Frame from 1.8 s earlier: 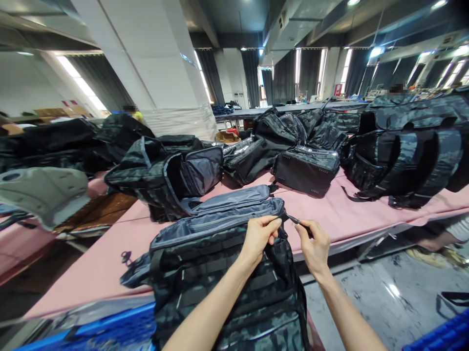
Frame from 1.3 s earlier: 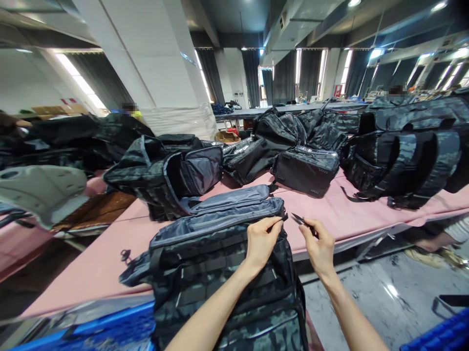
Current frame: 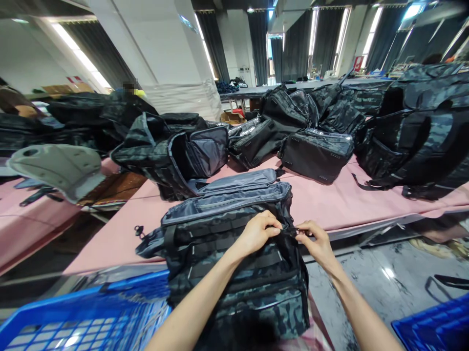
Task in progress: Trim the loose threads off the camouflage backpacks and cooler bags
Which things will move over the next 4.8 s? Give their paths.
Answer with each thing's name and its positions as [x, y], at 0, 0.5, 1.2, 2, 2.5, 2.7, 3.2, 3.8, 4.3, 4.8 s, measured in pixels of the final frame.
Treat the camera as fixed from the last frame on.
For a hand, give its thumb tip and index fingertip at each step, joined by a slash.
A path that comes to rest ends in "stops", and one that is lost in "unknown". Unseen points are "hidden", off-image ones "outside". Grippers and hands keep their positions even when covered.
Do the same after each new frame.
camouflage backpack with grey lining: [233, 261] [233, 263] [233, 263] [231, 264] [231, 263] [230, 263] [232, 269] [234, 265] [221, 268] [206, 274]
black thread snips: [299, 231] [295, 229] [297, 230] [298, 234] [301, 235] [293, 235] [309, 229] [303, 230] [174, 261] [161, 261]
left hand: [278, 231]/[282, 233] [278, 231]/[282, 234] [277, 231]/[281, 234] [280, 233]/[284, 236] [277, 233]/[280, 236] [278, 233]/[280, 236] [273, 227]/[275, 220] [205, 262]/[204, 247] [162, 260]/[168, 257] [154, 265]/[146, 273]
right hand: [298, 233]/[297, 231] [297, 232]/[296, 229] [296, 232]/[294, 230] [286, 237]/[293, 243] [297, 239]/[299, 230] [295, 239]/[294, 236] [305, 230]/[303, 229] [297, 240]/[304, 229] [181, 261]/[180, 255] [166, 259]/[166, 258]

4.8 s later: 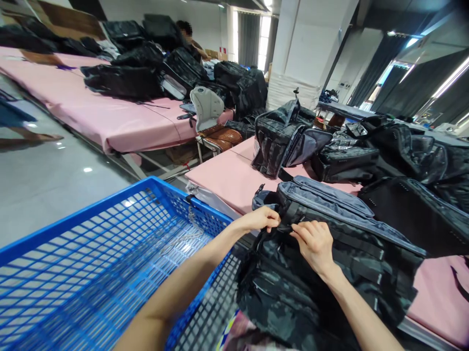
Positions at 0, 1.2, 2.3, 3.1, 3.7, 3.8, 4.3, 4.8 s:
camouflage backpack with grey lining: [326, 271] [332, 276] [338, 277] [340, 276] [336, 279] [341, 281] [342, 281] [346, 286]
black thread snips: [289, 229] [288, 237] [320, 229] [316, 227] [351, 223] [335, 232] [320, 232] [320, 227]
left hand: [278, 226]/[271, 228] [285, 230]/[279, 233] [297, 227]/[295, 230] [299, 228]/[300, 231] [300, 233]/[300, 238] [301, 229]/[298, 236] [305, 229]/[302, 235] [293, 224]/[302, 225]
right hand: [295, 231]/[293, 230] [291, 234]/[287, 229] [312, 233]/[315, 221] [322, 234]/[319, 228] [347, 231]/[331, 228] [338, 233]/[330, 228] [322, 236]/[317, 230] [318, 232]/[310, 233]

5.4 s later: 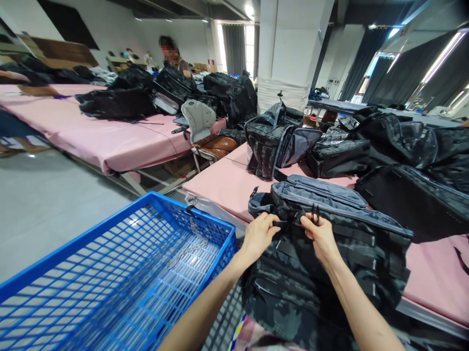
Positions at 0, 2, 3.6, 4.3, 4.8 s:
camouflage backpack with grey lining: [324, 268] [396, 211] [357, 215] [406, 211] [377, 209]
black thread snips: [315, 214] outside [432, 243] [458, 256] [427, 274]
right hand: [300, 217]/[302, 219] [461, 264]/[450, 277] [447, 252]/[437, 247] [440, 246]/[428, 247] [416, 260]/[422, 280]

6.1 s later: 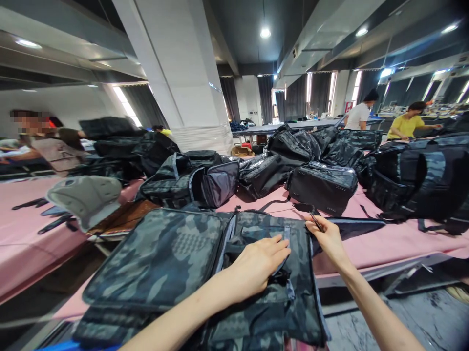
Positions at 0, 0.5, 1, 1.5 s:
camouflage backpack with grey lining: [213, 278] [258, 227] [257, 227] [263, 259]
black thread snips: [317, 223] [282, 226] [238, 230] hidden
left hand: [263, 272]/[293, 255] [220, 147]/[240, 151] [186, 217]/[179, 208] [188, 248]/[188, 246]

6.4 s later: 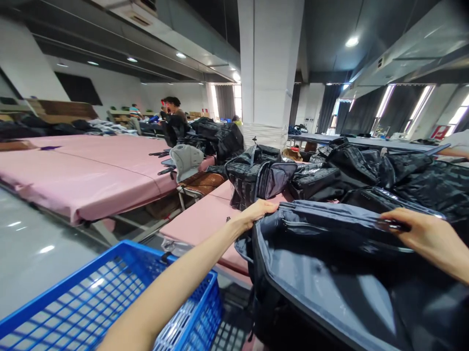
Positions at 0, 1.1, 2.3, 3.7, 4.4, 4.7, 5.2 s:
camouflage backpack with grey lining: [355, 278] [356, 295] [359, 294] [363, 305] [365, 310] [364, 313] [360, 309]
black thread snips: hidden [362, 215] [387, 222] [392, 253] [393, 269] [391, 273] [409, 270]
left hand: [284, 207]/[284, 212] [339, 214]/[333, 218] [354, 232]/[344, 222] [356, 231]/[351, 234] [356, 234]/[356, 236] [351, 238]/[351, 242] [353, 241]/[348, 244]

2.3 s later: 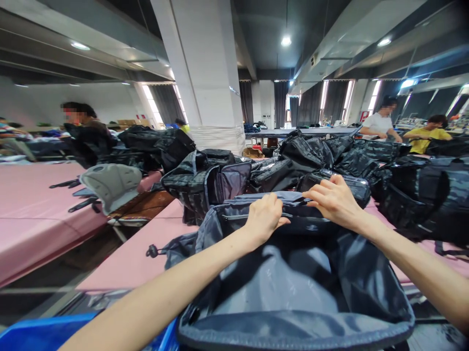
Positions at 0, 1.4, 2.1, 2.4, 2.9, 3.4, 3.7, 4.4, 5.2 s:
camouflage backpack with grey lining: [289, 275] [290, 284] [290, 289] [291, 292] [286, 290] [285, 288] [283, 289] [281, 287] [284, 289]
black thread snips: [306, 201] [312, 227] [314, 240] [313, 244] [322, 238] [311, 220] [308, 223] [298, 226] [289, 220]
left hand: [286, 217]/[278, 211] [284, 216]/[283, 221] [281, 220]/[283, 221] [278, 225]/[281, 228] [282, 226]/[280, 230] [279, 220]/[280, 224] [280, 222]/[281, 226] [275, 222]/[278, 227] [254, 216]/[251, 224]
right hand: [308, 200]/[304, 196] [308, 222]/[304, 224] [316, 222]/[302, 225] [308, 232]/[302, 235] [316, 225]/[302, 226] [306, 223]/[305, 207] [301, 222]/[303, 222] [291, 224]/[293, 225] [295, 218]/[296, 219]

